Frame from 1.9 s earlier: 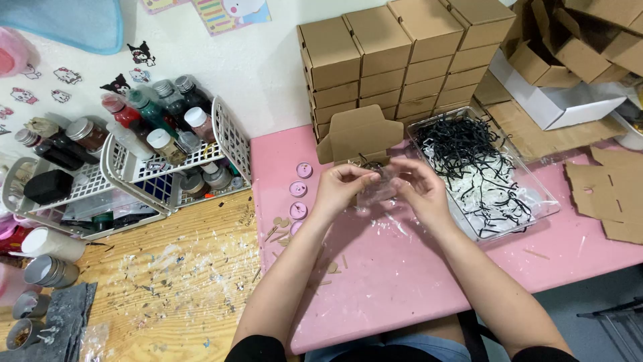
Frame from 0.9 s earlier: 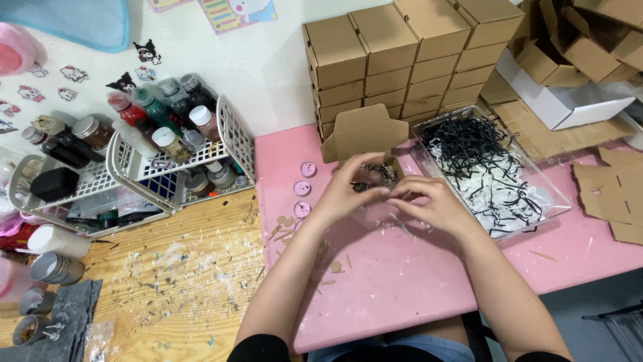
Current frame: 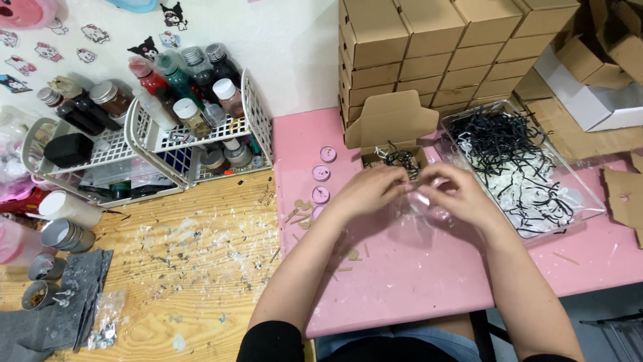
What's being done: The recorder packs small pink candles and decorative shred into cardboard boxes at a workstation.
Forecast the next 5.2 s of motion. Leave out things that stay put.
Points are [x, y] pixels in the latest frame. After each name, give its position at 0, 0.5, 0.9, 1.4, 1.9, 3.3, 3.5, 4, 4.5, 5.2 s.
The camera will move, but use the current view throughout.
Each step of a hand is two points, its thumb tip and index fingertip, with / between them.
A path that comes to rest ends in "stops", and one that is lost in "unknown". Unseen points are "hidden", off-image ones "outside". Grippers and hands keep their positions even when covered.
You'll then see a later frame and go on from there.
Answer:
small pink candle: [320, 195] [320, 195] [319, 189] [411, 151] [420, 175] [401, 207] [404, 181] [396, 154] [380, 168] [378, 167]
clear plastic bag: [420, 206] [425, 273] [423, 270] [417, 201] [416, 205] [407, 198] [414, 168] [409, 152] [393, 165] [392, 163]
left hand: [408, 190]/[403, 186] [434, 247]/[436, 239] [431, 246]/[435, 236] [405, 190]/[406, 184] [411, 195]/[410, 189] [410, 177]/[405, 169] [406, 174]/[393, 139] [367, 142]/[367, 137] [376, 188]/[352, 145] [381, 189]/[350, 138]
right hand: [423, 192]/[420, 180] [333, 192]/[318, 182] [326, 194]/[318, 185] [420, 164]/[407, 136] [433, 186]/[409, 162] [431, 178]/[426, 172] [442, 159]/[442, 155] [425, 141]/[426, 135] [412, 150]/[413, 144] [409, 158]/[424, 135]

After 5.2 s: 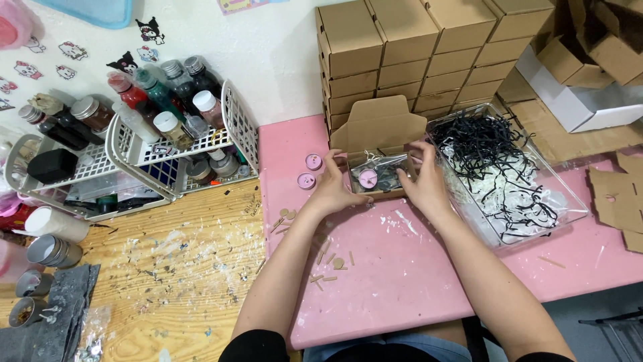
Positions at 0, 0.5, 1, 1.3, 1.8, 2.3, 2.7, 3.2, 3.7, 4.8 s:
clear plastic bag: [381, 175] [389, 171] [391, 167] [387, 163] [390, 165] [396, 171] hidden hidden hidden hidden
small brown cardboard box: [381, 164] [396, 159] [398, 157] [394, 152] [393, 161] [400, 171] [393, 170] [382, 179] [380, 192] [383, 188]
left hand: [371, 202]/[338, 150] [379, 203]/[338, 133] [374, 191]/[346, 135] [369, 183]/[345, 133] [368, 181]/[344, 141] [375, 181]/[365, 148] [366, 173]/[362, 144] [351, 169]/[361, 141] [355, 176]/[363, 145] [367, 176]/[365, 152]
right hand: [398, 170]/[412, 146] [412, 161]/[419, 146] [428, 156]/[441, 129] [440, 150]/[425, 141] [429, 154]/[424, 138] [446, 166]/[414, 150] [417, 174]/[403, 157] [402, 198]/[385, 164] [396, 193]/[377, 172] [386, 186]/[384, 164]

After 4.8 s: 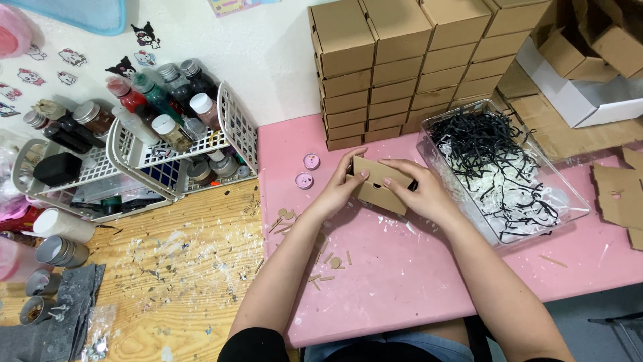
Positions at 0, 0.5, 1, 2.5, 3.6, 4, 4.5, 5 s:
small brown cardboard box: [382, 186] [377, 183] [373, 172] [356, 5] stops
foldable brown cardboard box: [620, 196] [620, 196] [620, 196] [620, 196] [637, 174] [450, 160] [422, 152] [430, 131]
clear tray of paper shred: [499, 173] [499, 173] [499, 173] [499, 173] [515, 180] [540, 192] stops
left hand: [367, 173]/[365, 149] [355, 172]/[358, 154] [345, 160]/[349, 151] [360, 172]/[358, 152] [474, 216]/[490, 216] [389, 203]/[398, 185] [349, 181]/[366, 165] [334, 178]/[353, 165]
right hand: [386, 183]/[383, 162] [382, 214]/[367, 177] [381, 207]/[373, 171] [386, 133]/[397, 81] [608, 221]/[609, 207] [438, 252]/[431, 234] [485, 208]/[523, 195] [462, 156]/[460, 144]

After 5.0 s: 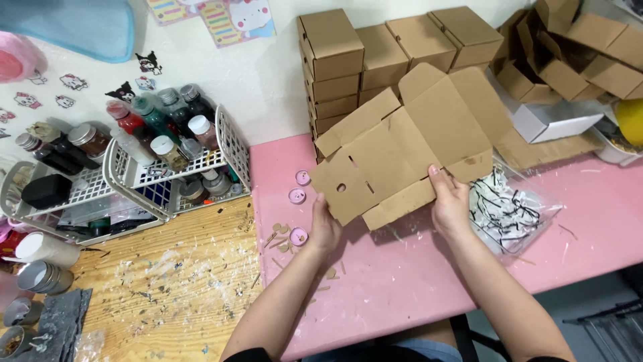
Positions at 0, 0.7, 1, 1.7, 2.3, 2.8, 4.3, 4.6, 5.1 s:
foldable brown cardboard box: [404, 149] [401, 175] [395, 188] [384, 201] [392, 210] [393, 204] [388, 163] [388, 192] [371, 180]
left hand: [318, 195]/[336, 183] [325, 189]/[331, 185] [330, 204]/[332, 206] [340, 210]/[327, 180] [354, 231]/[345, 185] [348, 222]/[351, 169] [370, 216]/[355, 186] [365, 212]/[357, 188] [356, 211]/[334, 186]
right hand: [433, 170]/[431, 160] [438, 175]/[447, 157] [453, 171]/[454, 159] [450, 180]/[425, 160] [420, 239]/[442, 202] [412, 236]/[427, 169] [414, 204]/[435, 172] [405, 209]/[409, 192] [399, 209]/[407, 171]

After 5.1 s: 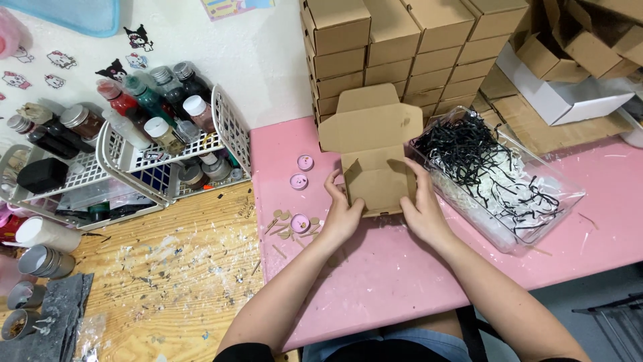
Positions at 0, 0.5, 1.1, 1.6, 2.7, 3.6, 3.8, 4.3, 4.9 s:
foldable brown cardboard box: [376, 166] [367, 179] [370, 174] [382, 173] [382, 173] [382, 173] [382, 173] [382, 173] [377, 169]
bunch of black and white paper shred: hidden hidden hidden hidden outside [585, 36] [507, 57] [401, 127] [382, 180]
left hand: [359, 199]/[336, 172] [374, 227]/[341, 168] [366, 224]/[343, 163] [426, 213]/[412, 157] [487, 160]/[490, 159] [528, 183]/[532, 178] [523, 178]/[541, 161] [416, 197]/[416, 176] [371, 177]/[374, 170]
right hand: [405, 197]/[415, 157] [388, 188]/[399, 162] [514, 159]/[521, 141] [509, 175]/[519, 154] outside outside [561, 17]/[577, 9] [418, 110]/[409, 101] [399, 168]/[395, 161]

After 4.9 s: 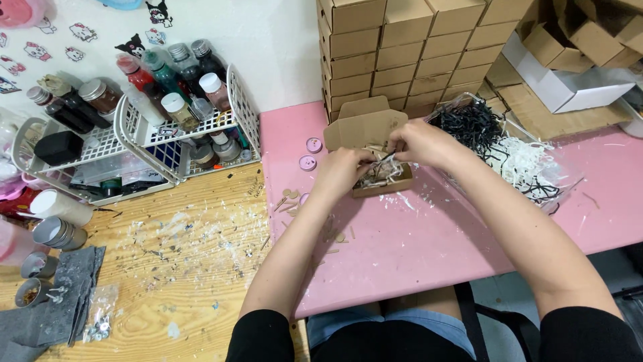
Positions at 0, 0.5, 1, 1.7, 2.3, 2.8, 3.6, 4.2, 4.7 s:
left hand: [369, 166]/[373, 159] [364, 178]/[366, 164] [371, 186]/[367, 178] [374, 178]/[379, 169] [375, 171]/[372, 168] [380, 174]/[382, 162] [387, 174]/[388, 164] [383, 171]/[381, 166] [387, 164]/[385, 144]
right hand: [397, 158]/[393, 151] [392, 169]/[380, 161] [396, 162]/[389, 148] [391, 159]/[383, 146] [398, 159]/[386, 143] [547, 91]/[542, 88] [572, 91]/[593, 76] [588, 80]/[593, 81] [582, 54]/[572, 51]

